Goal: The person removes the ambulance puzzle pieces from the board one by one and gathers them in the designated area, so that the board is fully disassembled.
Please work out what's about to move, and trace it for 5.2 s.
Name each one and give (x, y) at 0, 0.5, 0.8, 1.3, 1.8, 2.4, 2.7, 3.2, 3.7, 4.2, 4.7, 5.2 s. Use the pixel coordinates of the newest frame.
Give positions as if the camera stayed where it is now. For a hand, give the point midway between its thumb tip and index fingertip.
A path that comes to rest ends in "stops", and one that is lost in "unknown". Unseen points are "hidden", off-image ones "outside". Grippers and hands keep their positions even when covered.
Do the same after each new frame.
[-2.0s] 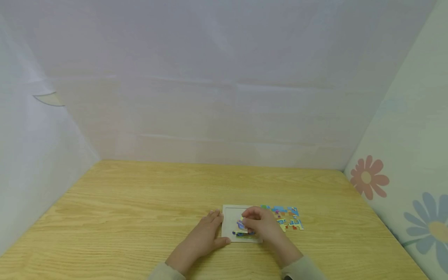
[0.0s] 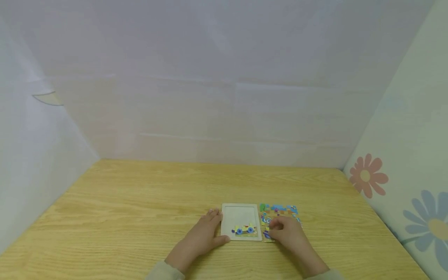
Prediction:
right hand: (263, 232) (263, 227) (256, 221) (243, 222) (234, 227) (232, 231) (232, 232) (233, 232) (233, 232) (233, 230) (235, 226) (237, 225)

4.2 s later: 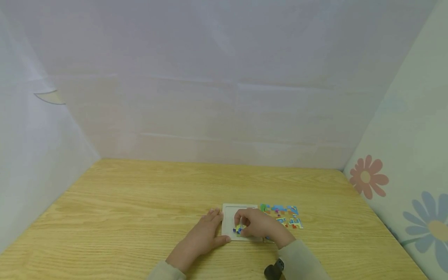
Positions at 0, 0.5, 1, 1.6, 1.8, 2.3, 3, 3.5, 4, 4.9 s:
puzzle piece with wheel and dark tab: (240, 230) (242, 230) (243, 229) (243, 226) (246, 225) (255, 225) (270, 228) (281, 233) (283, 237) (283, 237)
right hand: (233, 230) (235, 226) (237, 225) (238, 220) (239, 218) (247, 218) (262, 220) (272, 226) (274, 232) (278, 229)

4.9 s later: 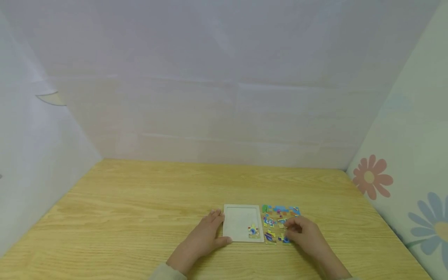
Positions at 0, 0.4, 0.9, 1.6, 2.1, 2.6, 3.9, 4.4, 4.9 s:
puzzle piece with wheel and red spot: (253, 231) (253, 231) (253, 231) (253, 231) (253, 232) (252, 232) (253, 232) (254, 231) (266, 225)
right hand: (279, 230) (279, 223) (267, 220) (248, 225) (244, 233) (245, 232) (245, 228) (249, 224) (259, 217)

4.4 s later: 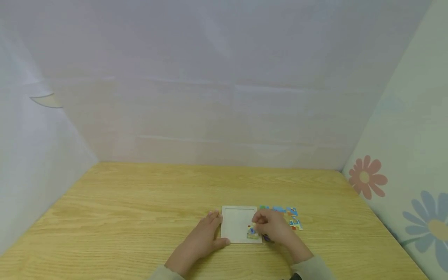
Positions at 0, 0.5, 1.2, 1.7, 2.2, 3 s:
puzzle piece with wheel and red spot: (253, 232) (264, 226) (278, 229) (295, 234) (303, 239) (302, 239)
right hand: (247, 225) (257, 218) (271, 221) (287, 226) (295, 232) (294, 234)

